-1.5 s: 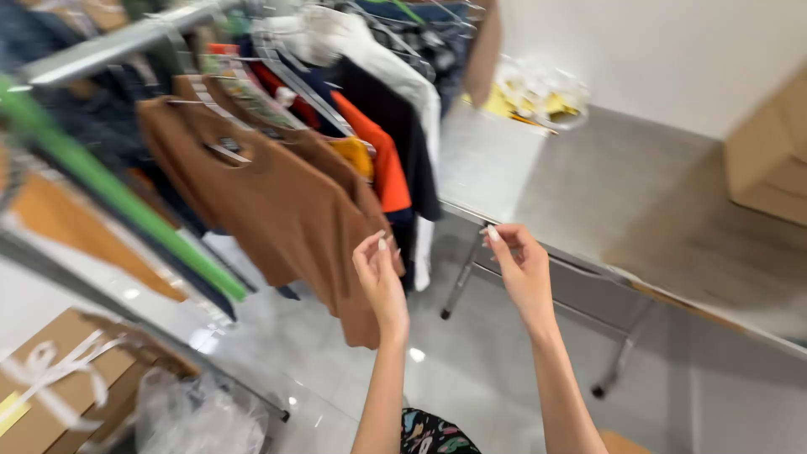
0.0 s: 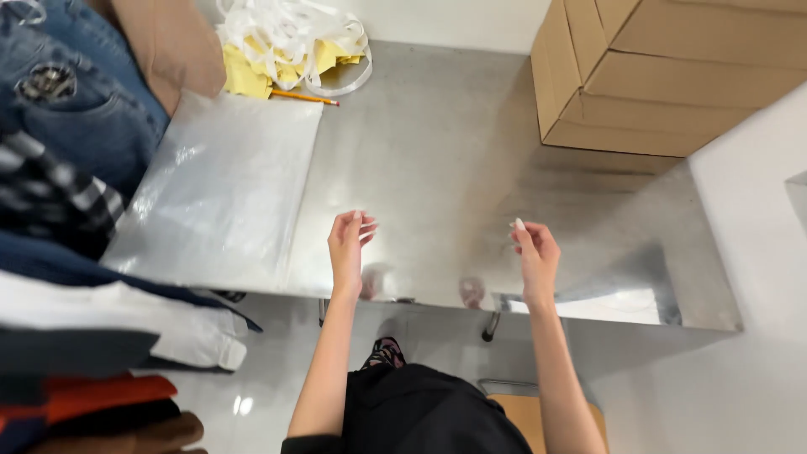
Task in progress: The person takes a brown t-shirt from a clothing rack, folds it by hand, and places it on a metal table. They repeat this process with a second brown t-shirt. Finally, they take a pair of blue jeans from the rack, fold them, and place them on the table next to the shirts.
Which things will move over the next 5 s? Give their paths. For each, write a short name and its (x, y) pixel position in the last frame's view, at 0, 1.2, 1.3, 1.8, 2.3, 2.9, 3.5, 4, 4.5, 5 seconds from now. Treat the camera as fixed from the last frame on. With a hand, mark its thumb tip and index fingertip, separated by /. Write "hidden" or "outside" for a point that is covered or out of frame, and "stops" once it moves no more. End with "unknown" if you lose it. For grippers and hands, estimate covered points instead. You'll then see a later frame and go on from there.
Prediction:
left hand: (358, 214)/(364, 214) (380, 200)/(375, 186) (379, 199)/(374, 187) (378, 201)/(376, 188) (370, 204)/(368, 190) (349, 198)/(345, 187) (357, 178)/(358, 168) (357, 195)/(354, 191) (359, 180)/(356, 169) (371, 191)/(370, 176)
right hand: (519, 224)/(517, 226) (453, 207)/(454, 192) stops

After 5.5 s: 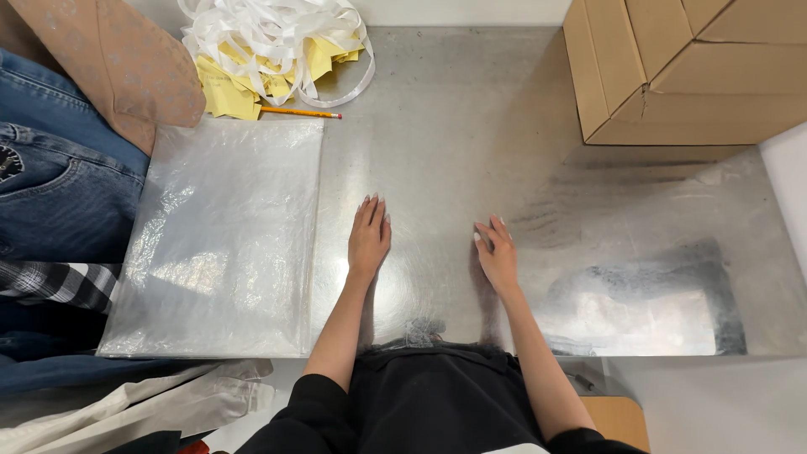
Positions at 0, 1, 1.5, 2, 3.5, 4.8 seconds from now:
left hand: (387, 219)/(383, 200) (387, 221)/(386, 201) (389, 223)/(388, 205) (388, 222)/(388, 205) (391, 219)/(391, 203) (379, 401)/(393, 379)
right hand: (477, 236)/(476, 224) (484, 223)/(478, 209) (485, 226)/(478, 211) (486, 226)/(478, 211) (489, 226)/(481, 210) (609, 409)/(585, 394)

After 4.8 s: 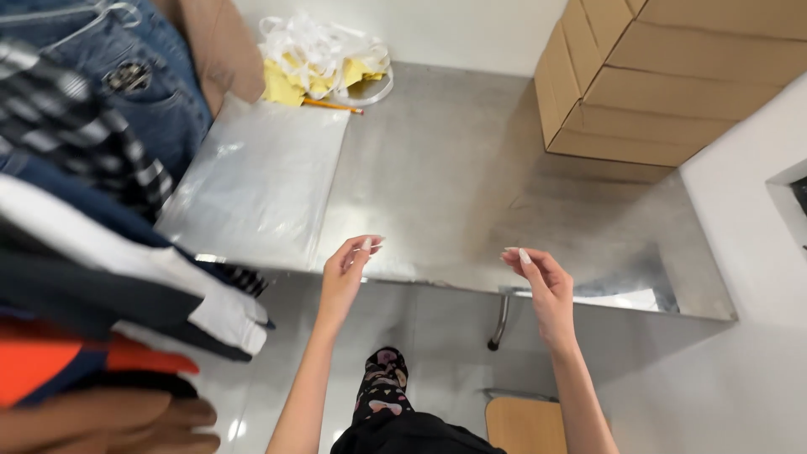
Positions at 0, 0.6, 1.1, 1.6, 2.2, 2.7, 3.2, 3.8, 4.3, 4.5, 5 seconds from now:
brown t-shirt: (126, 441) (126, 441) (126, 441) (126, 441) outside outside outside outside outside outside outside
left hand: (368, 243)/(380, 238) (294, 332)/(296, 341) outside outside outside outside outside outside outside outside/(197, 452) outside
right hand: (523, 255)/(510, 251) (427, 340)/(425, 366) (157, 446)/outside outside (18, 446)/(27, 430) outside (103, 453)/outside outside outside outside outside/(337, 435)

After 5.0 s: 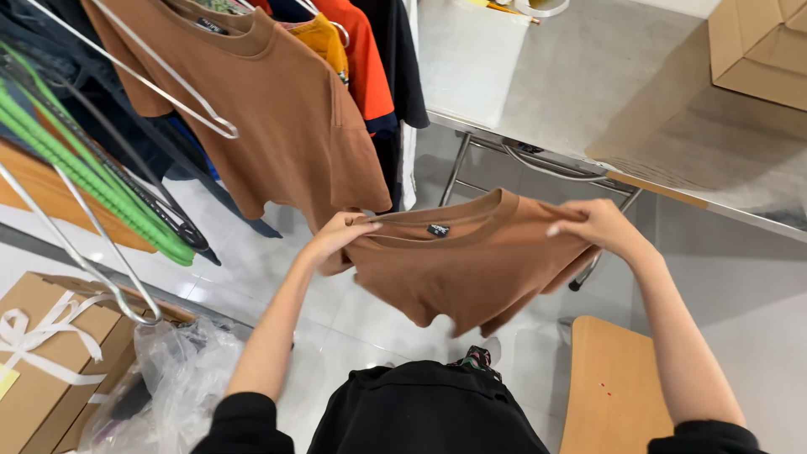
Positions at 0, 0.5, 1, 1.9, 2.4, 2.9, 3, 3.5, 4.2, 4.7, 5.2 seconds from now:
brown t-shirt: (460, 267) (440, 243) (424, 263) (398, 265) (389, 260) (408, 262) (411, 259) (409, 255) (395, 259) (415, 254) (441, 230)
left hand: (377, 230)/(377, 235) (399, 177)/(384, 190) (431, 205)/(427, 212) (434, 215)/(413, 216) (439, 219)/(422, 204) (418, 224)/(408, 216) (417, 217)/(404, 207) (418, 220)/(413, 210) (389, 203)/(394, 206) (392, 191)/(388, 186) (450, 156)/(445, 165)
right hand: (553, 233)/(552, 224) (527, 178)/(520, 186) (408, 250)/(419, 229) (464, 213)/(460, 216) (412, 253)/(417, 233) (453, 272)/(463, 260) (461, 274)/(471, 266) (462, 260)/(469, 254) (428, 249)/(433, 241) (454, 241)/(468, 208) (451, 227)/(454, 210)

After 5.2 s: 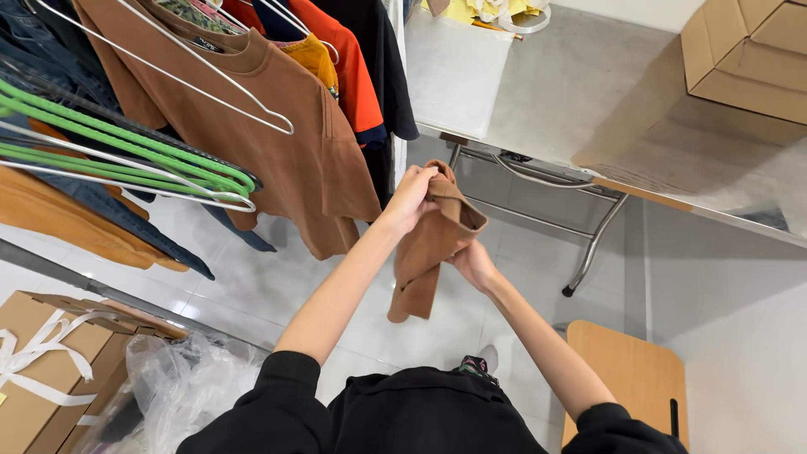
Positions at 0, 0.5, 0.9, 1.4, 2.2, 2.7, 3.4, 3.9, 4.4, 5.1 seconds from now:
brown t-shirt: (431, 240) (443, 231) (465, 246) (448, 231) (489, 197) (463, 263) (506, 216) (529, 204) (658, 146) (628, 79)
left hand: (438, 167)/(433, 176) (451, 200)/(418, 151) (470, 237)/(456, 204) (468, 186)/(458, 191) (406, 188)/(450, 238) (445, 194)/(452, 191) (456, 189)/(475, 238) (519, 178)/(501, 183) (627, 147)/(596, 153) (617, 47)/(586, 79)
right hand: (440, 236)/(444, 219) (462, 203)/(463, 201) (503, 189)/(494, 197) (453, 255)/(491, 196) (531, 161)/(524, 161) (490, 252)/(481, 252) (524, 227)/(519, 222) (537, 231)/(534, 223) (705, 142)/(655, 161) (647, 100)/(643, 102)

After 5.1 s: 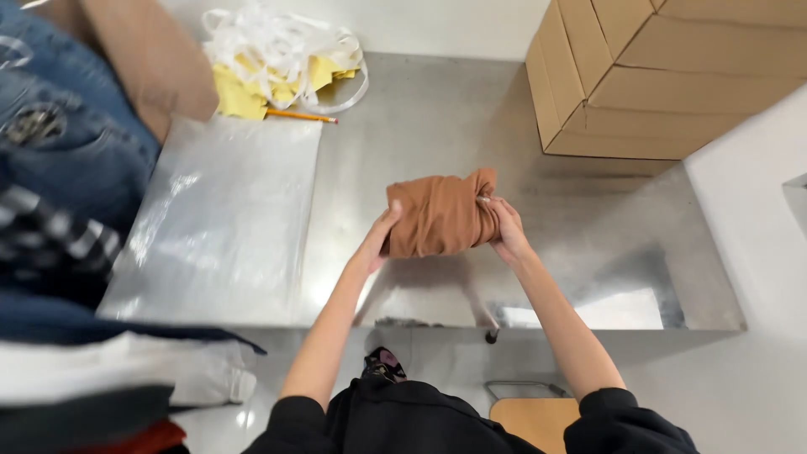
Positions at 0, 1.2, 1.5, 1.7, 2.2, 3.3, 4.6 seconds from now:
brown t-shirt: (441, 216) (499, 71) (501, 63) (499, 50) (504, 65) (511, 69) (511, 69)
left hand: (408, 190)/(403, 197) (505, 103)/(488, 104) (496, 107)/(487, 105) (495, 46)/(464, 67) (485, 73)/(486, 46) (468, 134)/(481, 140) outside
right hand: (485, 199)/(482, 199) (517, 89)/(523, 72) (497, 88)/(492, 68) (498, 74)/(503, 53) (494, 106)/(496, 76) (597, 113)/(582, 105) outside

